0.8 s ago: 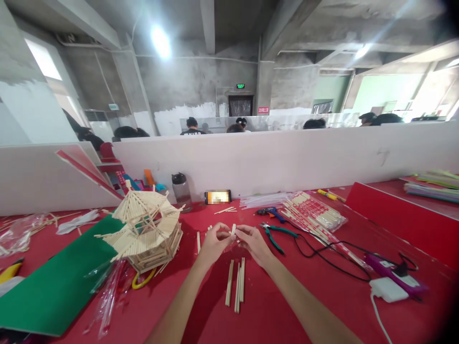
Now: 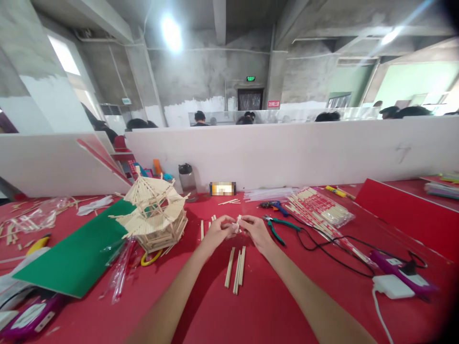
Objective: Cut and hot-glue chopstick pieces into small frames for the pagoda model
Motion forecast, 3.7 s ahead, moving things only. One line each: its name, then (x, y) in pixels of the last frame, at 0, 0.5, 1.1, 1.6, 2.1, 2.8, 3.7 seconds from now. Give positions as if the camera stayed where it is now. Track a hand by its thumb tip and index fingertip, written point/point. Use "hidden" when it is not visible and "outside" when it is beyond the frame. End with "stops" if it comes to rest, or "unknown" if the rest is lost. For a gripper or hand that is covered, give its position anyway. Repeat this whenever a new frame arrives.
short chopstick piece: (237, 222) (237, 222) (234, 220) (233, 219) (231, 220) (223, 224) (230, 221)
short chopstick piece: (239, 222) (239, 222) (240, 220) (239, 219) (241, 239) stops
left hand: (239, 226)/(235, 225) (238, 227)/(237, 226) (236, 223)/(235, 222) (234, 221)/(233, 223) (233, 221)/(232, 220) (224, 229)/(228, 224) (231, 224)/(231, 216)
right hand: (238, 221)/(238, 221) (237, 223)/(238, 221) (241, 220)/(240, 220) (241, 218)/(241, 221) (242, 232)/(243, 232) (252, 220)/(251, 221) (265, 208)/(262, 208)

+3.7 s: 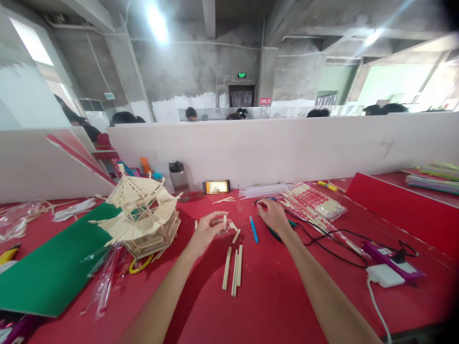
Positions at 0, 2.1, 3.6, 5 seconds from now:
blue hot glue gun: (268, 201) (263, 196) (247, 209) (247, 213)
right hand: (260, 206)/(257, 206) (258, 205)/(259, 209) (241, 212)/(242, 217) (246, 215)/(244, 225)

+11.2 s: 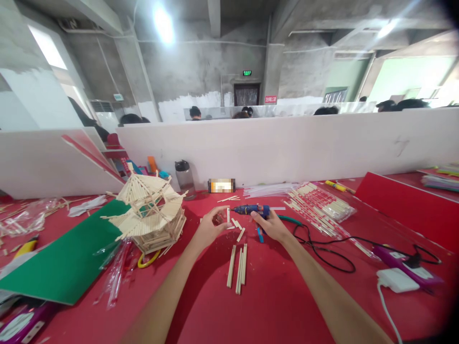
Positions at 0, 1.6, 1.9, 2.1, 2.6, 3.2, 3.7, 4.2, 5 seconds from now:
blue hot glue gun: (254, 210) hidden hidden (268, 203) stops
short chopstick piece: (228, 215) (218, 210) (218, 212) (219, 212) (220, 211) (218, 211) (216, 210) (219, 211) (234, 220)
short chopstick piece: (230, 227) (230, 227) (230, 227) (230, 227) (230, 227) (230, 227) (227, 229) (230, 221) (239, 219)
left hand: (231, 224)/(228, 209) (221, 217)/(217, 206) (221, 217)/(218, 206) (221, 218)/(219, 206) (222, 218)/(219, 207) (220, 218)/(218, 205) (218, 217)/(216, 204) (220, 218)/(219, 205) (236, 228)/(236, 212)

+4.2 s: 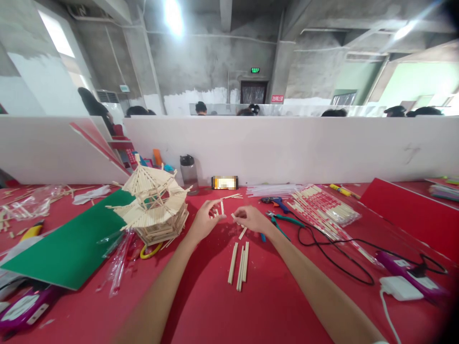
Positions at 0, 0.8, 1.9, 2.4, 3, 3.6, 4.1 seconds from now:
short chopstick piece: (222, 207) (238, 217) (239, 219) (239, 219) (237, 218) (233, 209) (211, 205)
short chopstick piece: (235, 218) (244, 217) (241, 220) (241, 220) (242, 219) (238, 230) (252, 215)
left hand: (224, 214)/(223, 202) (240, 225)/(240, 210) (238, 225)/(241, 212) (238, 226)/(240, 212) (239, 224)/(238, 211) (236, 217)/(233, 204) (214, 211)/(211, 200)
right hand: (233, 220)/(234, 220) (244, 219)/(245, 216) (241, 220)/(243, 217) (238, 221)/(241, 219) (241, 220)/(242, 218) (238, 234)/(237, 233) (254, 215)/(251, 212)

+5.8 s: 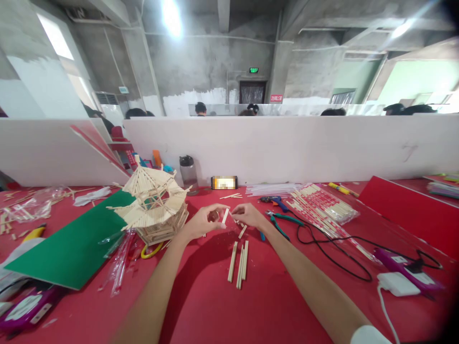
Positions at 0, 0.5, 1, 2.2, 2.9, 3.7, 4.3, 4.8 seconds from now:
short chopstick piece: (225, 216) (206, 199) (223, 212) (234, 222) (236, 219) (228, 211) (233, 215) (237, 217)
short chopstick piece: (242, 231) (242, 231) (242, 231) (242, 231) (242, 231) (242, 231) (248, 217) (245, 215)
short chopstick piece: (237, 222) (232, 223) (241, 221) (250, 225) (255, 222) (216, 246) stops
left hand: (226, 226)/(228, 210) (212, 207)/(211, 190) (225, 220)/(223, 207) (237, 231)/(237, 219) (240, 228)/(239, 216) (231, 220)/(229, 208) (236, 223)/(234, 209) (240, 225)/(238, 210)
right hand: (230, 216)/(231, 216) (234, 224)/(231, 221) (245, 219)/(241, 218) (252, 220)/(247, 222) (255, 213)/(251, 211) (244, 233)/(243, 234) (245, 216)/(245, 211) (243, 216)/(244, 213)

